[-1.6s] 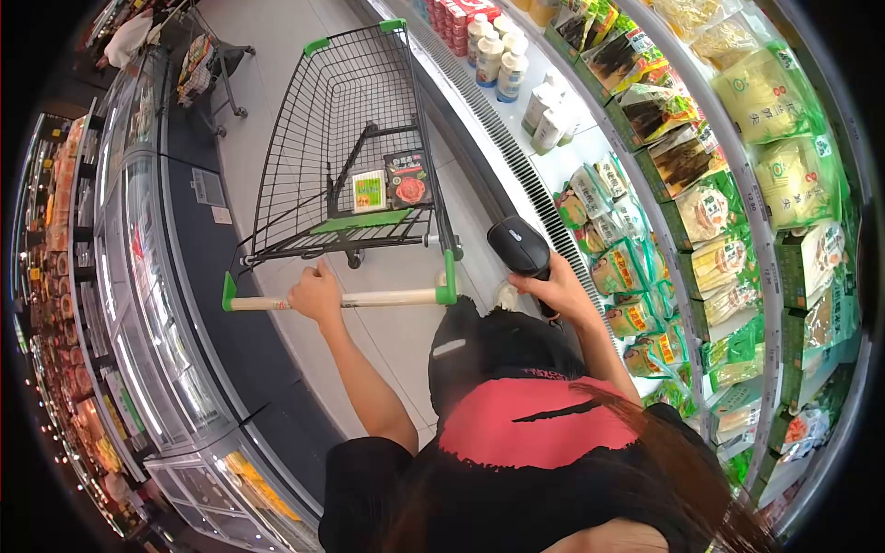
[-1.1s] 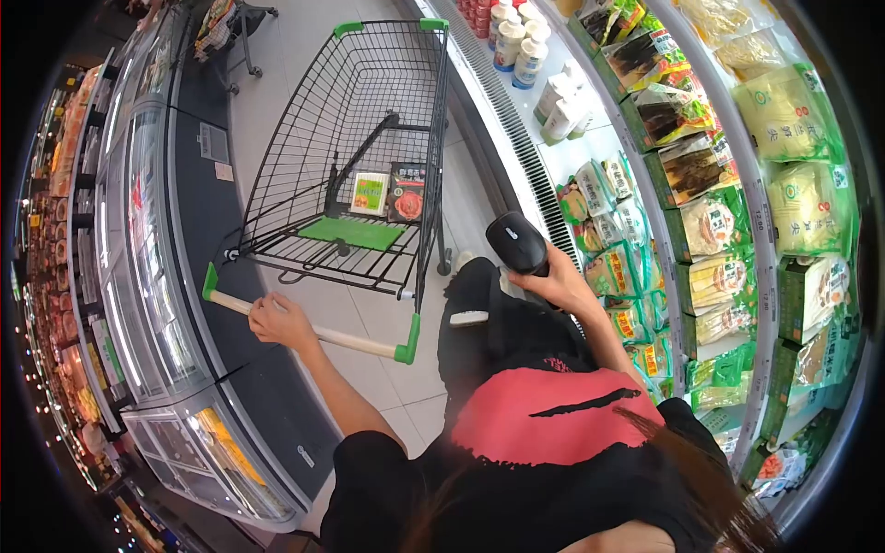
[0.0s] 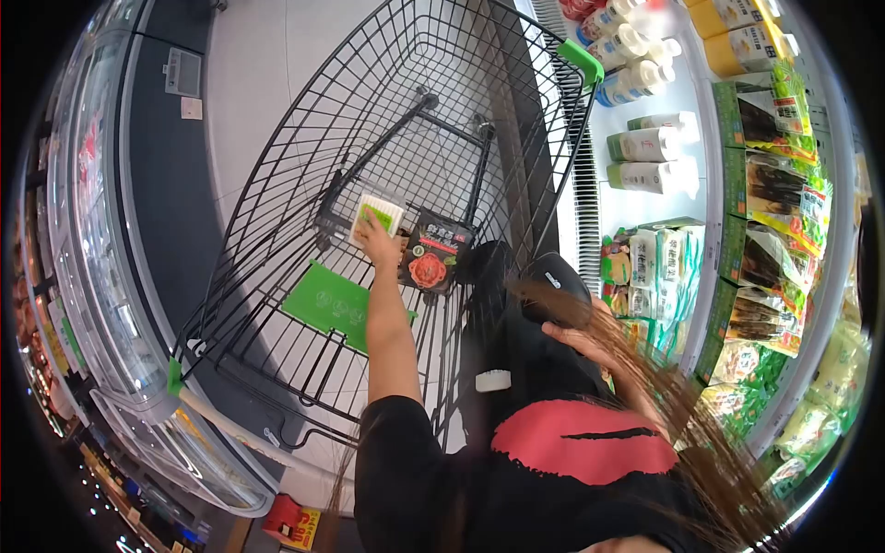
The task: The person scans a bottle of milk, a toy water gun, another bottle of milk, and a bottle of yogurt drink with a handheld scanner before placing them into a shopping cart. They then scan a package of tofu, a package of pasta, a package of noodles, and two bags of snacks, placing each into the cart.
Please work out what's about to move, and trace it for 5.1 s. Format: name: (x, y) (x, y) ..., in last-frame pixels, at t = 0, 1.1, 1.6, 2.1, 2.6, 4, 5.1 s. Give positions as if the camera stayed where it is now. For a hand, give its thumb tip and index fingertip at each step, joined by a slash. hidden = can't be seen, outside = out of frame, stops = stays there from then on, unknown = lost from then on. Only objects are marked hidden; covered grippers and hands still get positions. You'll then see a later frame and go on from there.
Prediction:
black handheld barcode scanner: (560, 288) (660, 432) (728, 456) (730, 432) (760, 438) (744, 412) (760, 420)
white rice cake pack with green label: (376, 220) (668, 331) (684, 433) (749, 421) hidden hidden hidden
left hand: (398, 241)/(367, 212) (627, 406)/(641, 335) (715, 438)/(740, 420) (747, 457)/(750, 431) unknown
right hand: (546, 331)/(555, 287) (631, 473)/(647, 429) (705, 482)/(721, 441) (702, 455)/(724, 425) (744, 450)/(757, 430) (726, 433)/(741, 402) (754, 425)/(755, 411)

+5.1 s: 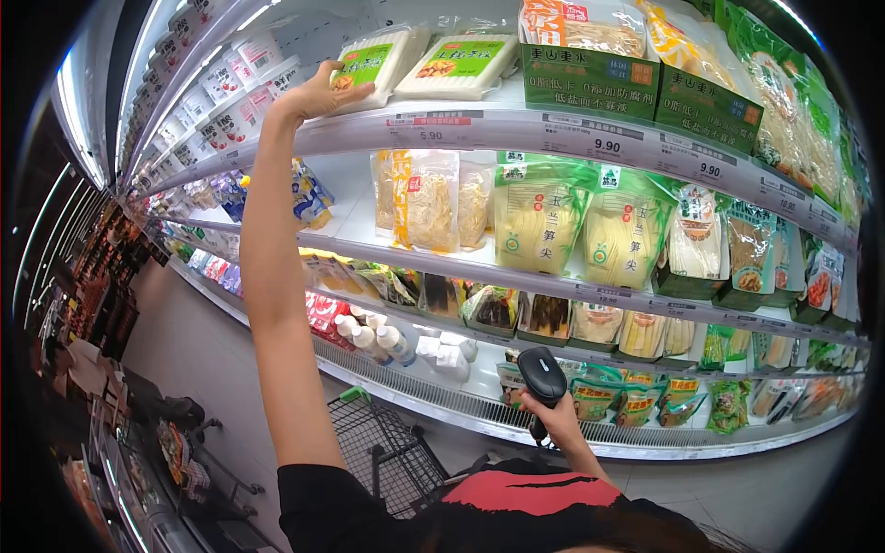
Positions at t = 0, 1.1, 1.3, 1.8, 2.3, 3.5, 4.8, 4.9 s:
wire shopping cart with green trim: (380, 456) (404, 550) outside outside outside outside (787, 509) (791, 507)
black handheld barcode scanner: (542, 376) (541, 534) outside outside (727, 539) hidden hidden hidden
left hand: (374, 88)/(336, 66) outside outside outside outside (750, 528)/(743, 533) unknown
right hand: (525, 397)/(527, 386) outside/(537, 531) outside outside (732, 552)/(725, 538) unknown

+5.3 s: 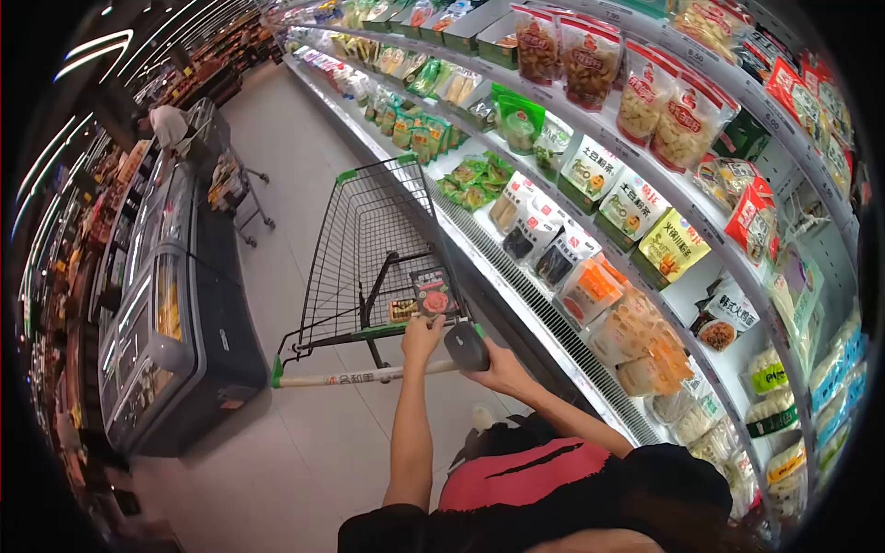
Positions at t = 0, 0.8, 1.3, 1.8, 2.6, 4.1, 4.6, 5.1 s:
wire shopping cart with green trim: (380, 270) (414, 361) (432, 397) stops
black handheld barcode scanner: (466, 347) (542, 398) (496, 389) (489, 392) (495, 392) (623, 400) (656, 429) (678, 457)
black fresh pasta packet: (433, 293) (433, 293) (433, 293) (462, 413) (442, 397) (531, 337) (789, 209) hidden
left hand: (444, 318)/(430, 325) (445, 453)/(438, 460) (433, 483)/(419, 482) (458, 417)/(443, 410) (428, 398)/(433, 399) (497, 338)/(509, 334) (807, 221)/(804, 206) unknown
right hand: (465, 371)/(476, 350) (546, 422)/(547, 397) (499, 408)/(498, 386) (489, 407)/(494, 390) (493, 409)/(498, 388) (617, 421)/(627, 400) (645, 451)/(657, 433) (668, 472)/(675, 459)

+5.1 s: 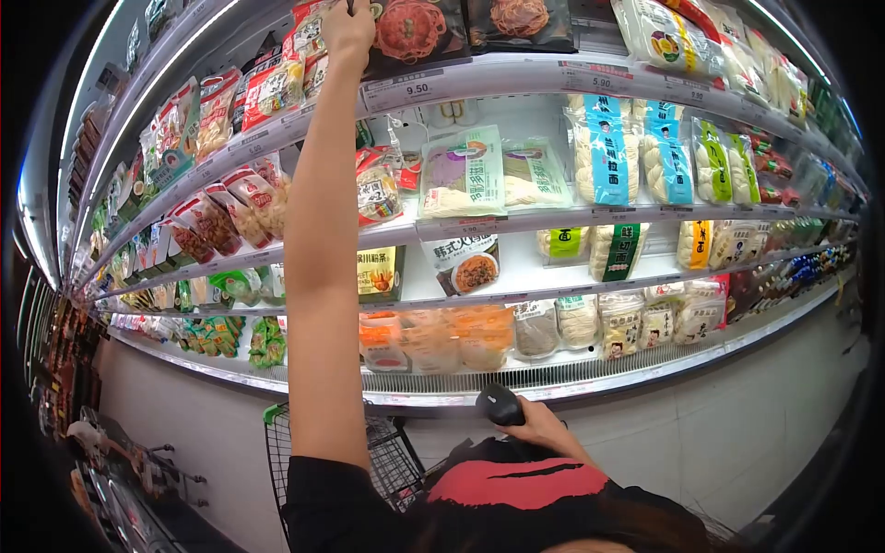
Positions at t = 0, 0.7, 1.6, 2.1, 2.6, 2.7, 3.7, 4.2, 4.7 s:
black handheld barcode scanner: (501, 406) (453, 414) (375, 475) (369, 484) (373, 482) (370, 480) (373, 464) (437, 397) (459, 399)
black and red noodle packet: (401, 508) (401, 508) (401, 508) (405, 503) (320, 501) (308, 497) (315, 456) (215, 315) (168, 127)
left hand: outside/(360, 11) (332, 355)/(325, 346) (404, 506)/(400, 508) (413, 507)/(405, 508) (329, 510)/(333, 507) (319, 509)/(322, 504) (315, 448)/(321, 419) (204, 332)/(204, 318) (149, 134)/(155, 127)
right hand: (498, 428)/(507, 407) (459, 433)/(460, 410) (381, 485)/(378, 469) (373, 492)/(369, 475) (382, 493)/(378, 476) (380, 492)/(376, 475) (385, 483)/(370, 460) (435, 419)/(442, 400) (453, 420)/(465, 401)

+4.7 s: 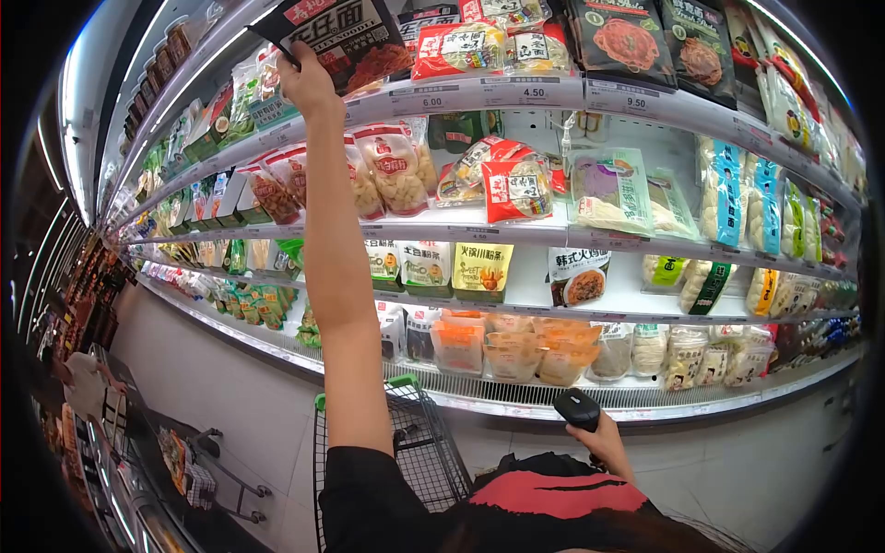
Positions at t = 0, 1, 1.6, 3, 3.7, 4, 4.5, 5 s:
wire shopping cart with green trim: (408, 449) (408, 449) (408, 449) (408, 449) (429, 531) (436, 536) outside (485, 539)
black handheld barcode scanner: (577, 409) (582, 403) (580, 409) (582, 419) (600, 439) (609, 461) (595, 498) (537, 515)
black and red noodle packet: (336, 36) (379, 51) (379, 51) (379, 51) hidden hidden hidden hidden
red and yellow clear noodle packet: (459, 50) (472, 40) (524, 36) (522, 41) hidden hidden hidden hidden
left hand: (296, 39)/(303, 36) (516, 60)/(458, 30) (569, 62)/(515, 31) (393, 117)/(369, 101) (491, 550)/outside outside outside (506, 527)/(502, 537)
right hand: (570, 431)/(579, 412) (576, 424)/(586, 406) (577, 431)/(588, 410) (580, 439)/(586, 417) (611, 450)/(597, 431) (622, 470)/(610, 454) (609, 507)/(595, 490) (548, 528)/(539, 515)

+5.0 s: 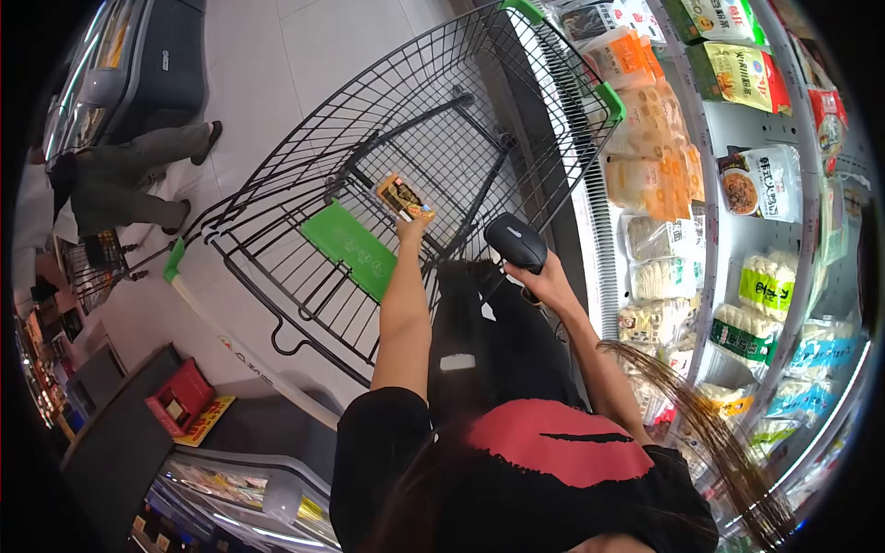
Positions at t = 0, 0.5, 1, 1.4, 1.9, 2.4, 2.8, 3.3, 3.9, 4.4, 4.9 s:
black handheld barcode scanner: (516, 243) (508, 253) (503, 258) (503, 256) (565, 290) (660, 409) (689, 415) (716, 431) (671, 517) (637, 523) (639, 500)
sausage pack with black and gold label: (402, 198) (389, 191) (401, 197) (421, 228) (462, 239) (682, 392) (720, 412) (740, 447) (721, 534) (739, 533) hidden
left hand: (424, 214)/(404, 219) (431, 205)/(392, 214) (407, 199)/(383, 174) (418, 210)/(412, 213) (397, 205)/(397, 200) (592, 336)/(594, 316) (671, 355)/(672, 341) (718, 386)/(722, 368) (733, 510)/(740, 504) (744, 535)/(750, 533) (719, 538)/(722, 542)
right hand: (508, 270)/(514, 246) (500, 277)/(505, 262) (498, 281)/(502, 269) (499, 276)/(503, 262) (553, 313)/(563, 285) (639, 427)/(659, 403) (672, 427)/(690, 410) (710, 437)/(715, 423) (672, 514)/(676, 509) (638, 521)/(638, 518) (637, 499)/(639, 496)

